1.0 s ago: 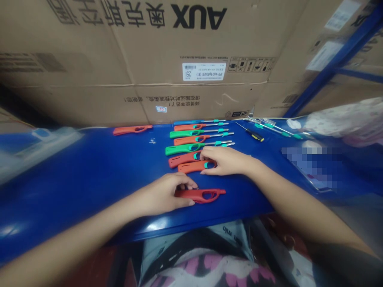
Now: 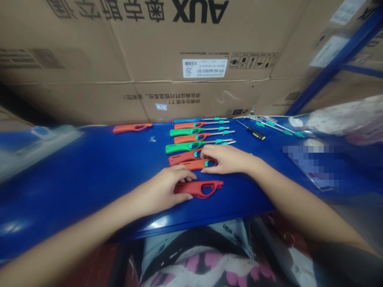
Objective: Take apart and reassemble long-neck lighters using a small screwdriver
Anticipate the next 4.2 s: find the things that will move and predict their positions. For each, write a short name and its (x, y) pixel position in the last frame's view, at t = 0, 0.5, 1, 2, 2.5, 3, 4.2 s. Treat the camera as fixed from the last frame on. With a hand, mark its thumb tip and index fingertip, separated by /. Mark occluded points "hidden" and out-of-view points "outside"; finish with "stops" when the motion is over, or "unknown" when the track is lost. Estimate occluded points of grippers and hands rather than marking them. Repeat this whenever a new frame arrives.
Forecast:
red lighter shell: (197, 189) (169, 189) (150, 167) (123, 135) stops
orange long-neck lighter: (194, 165) (196, 166) (196, 169) (201, 171) (203, 172) (201, 168) (191, 160)
left hand: (190, 196)/(197, 182) (159, 193)/(171, 190) unknown
right hand: (203, 171)/(207, 163) (206, 174)/(208, 159) (208, 176)/(208, 163) (208, 182)/(211, 169) (210, 183)/(213, 171) (207, 177)/(208, 165) (204, 159)/(207, 162)

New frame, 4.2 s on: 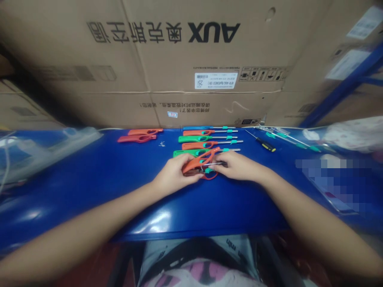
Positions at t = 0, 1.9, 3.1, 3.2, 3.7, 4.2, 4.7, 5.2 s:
orange long-neck lighter: (197, 167) (200, 173) (204, 174) (204, 174) (203, 174) (199, 179) (139, 158) (138, 146)
red long-neck lighter: (197, 162) (197, 162) (197, 162) (197, 162) (197, 162) (197, 162) (195, 168) (196, 171)
metal lighter neck with teal parts: (214, 164) (267, 127) hidden hidden hidden hidden hidden hidden
left hand: (202, 174)/(196, 166) (194, 178)/(196, 169) (201, 181)/(204, 172) (200, 181)/(203, 172) (196, 184)/(201, 169) (186, 186)/(192, 178) (126, 166)/(131, 163) (132, 147)/(127, 146)
right hand: (210, 167)/(213, 170) (265, 129)/(267, 132) (208, 183)/(209, 172) (210, 183)/(212, 173) (210, 181)/(215, 172) (206, 185)/(206, 172) (207, 176)/(215, 172) (210, 179)/(212, 167)

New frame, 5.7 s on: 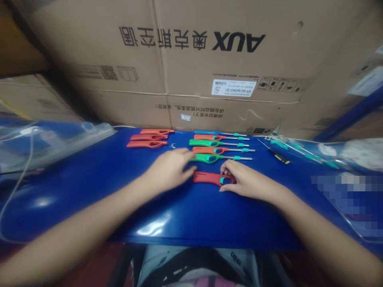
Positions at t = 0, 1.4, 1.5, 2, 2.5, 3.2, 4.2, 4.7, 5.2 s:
red long-neck lighter: (211, 178) (218, 172) (217, 172) (207, 164) (210, 173) (210, 167) (210, 168) (212, 176) (209, 177)
metal lighter neck with teal parts: hidden hidden hidden (230, 171) (237, 173) (235, 167) (278, 141) (278, 142) hidden
left hand: (193, 166)/(194, 161) (214, 178)/(212, 172) (214, 176)/(212, 172) (213, 176)/(198, 171) (211, 179)/(205, 176) (203, 165)/(200, 165) (199, 173)/(204, 167) (207, 179)/(211, 171) (199, 180)/(202, 176)
right hand: (221, 190)/(223, 177) (218, 181)/(222, 166) (219, 175)/(223, 164) (221, 174)/(220, 172) (223, 174)/(220, 176) (229, 166)/(240, 175) (269, 138)/(270, 143) (270, 139)/(269, 136) (229, 162)/(224, 152)

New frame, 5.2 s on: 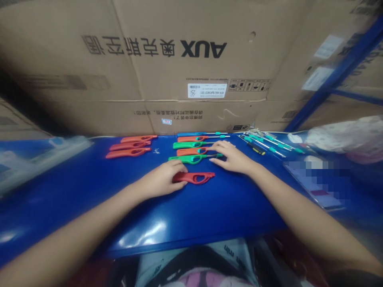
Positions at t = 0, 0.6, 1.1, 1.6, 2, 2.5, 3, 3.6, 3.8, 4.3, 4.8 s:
red long-neck lighter: (193, 178) (133, 160) (132, 156) (124, 156) stops
green long-neck lighter: (187, 159) (186, 160) (191, 177) (188, 182) (188, 179) (197, 180) (202, 172) (194, 165) (189, 162) (192, 167) (174, 154)
metal lighter neck with teal parts: hidden hidden hidden hidden hidden hidden hidden (208, 163) (208, 168) (212, 166) (232, 138)
left hand: (184, 182)/(187, 177) (121, 166)/(124, 163) (130, 157)/(123, 154) (159, 163)/(158, 158) (187, 191)/(188, 182) (193, 185)/(191, 180) (196, 181)/(197, 173) (188, 166)/(190, 163) (180, 158)/(185, 162) (196, 178)/(188, 172) (183, 160)/(180, 161)
right hand: (211, 160)/(205, 151) (209, 166)/(201, 157) (208, 177)/(205, 166) (198, 187)/(198, 175) (200, 188)/(201, 177) (200, 191)/(203, 180) (201, 185)/(206, 168) (203, 162)/(207, 168) (204, 167)/(206, 172) (204, 167)/(206, 171) (223, 142)/(226, 149)

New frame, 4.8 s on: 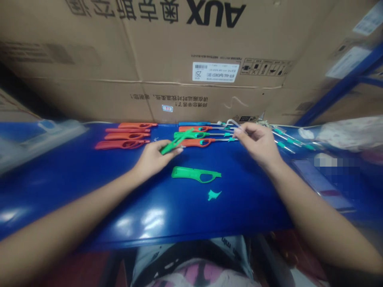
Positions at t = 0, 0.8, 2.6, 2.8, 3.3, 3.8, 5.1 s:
green long-neck lighter: (174, 145) (191, 159) (159, 171) (137, 139) (134, 121) stops
orange long-neck lighter: (196, 143) (196, 143) (192, 144) (195, 150) (195, 160) (200, 165) (209, 177)
metal lighter neck with teal parts: (241, 130) (208, 189) hidden hidden hidden hidden hidden
left hand: (184, 152)/(180, 152) (186, 165)/(191, 156) (143, 175)/(147, 171) (121, 148)/(127, 143) (128, 124)/(131, 118) (193, 169)/(195, 164) (198, 179)/(200, 176)
right hand: (230, 134)/(233, 142) (203, 193)/(204, 194) (207, 159)/(202, 146) (205, 162)/(204, 157) (206, 165)/(204, 157) (207, 172)/(210, 163) (215, 189)/(220, 177)

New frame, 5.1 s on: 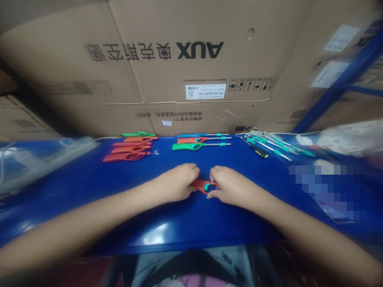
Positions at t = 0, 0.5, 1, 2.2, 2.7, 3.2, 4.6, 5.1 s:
orange long-neck lighter: (203, 186) (201, 186) (200, 180) (189, 168) (191, 170) (192, 170) (187, 167) (195, 185)
metal lighter neck with teal parts: hidden hidden hidden (213, 171) (214, 161) (210, 164) (203, 165) (211, 168)
left hand: (193, 187)/(194, 185) (201, 193)/(196, 183) (200, 186)/(201, 175) (195, 173)/(185, 170) (196, 177)/(192, 172) (197, 181)/(197, 174) (190, 171)/(190, 162) (197, 189)/(195, 180)
right hand: (209, 197)/(214, 185) (208, 197)/(214, 185) (205, 190)/(210, 178) (206, 174)/(210, 177) (210, 162)/(216, 168) (203, 164)/(208, 170) (199, 173)/(200, 176) (199, 172)/(202, 169)

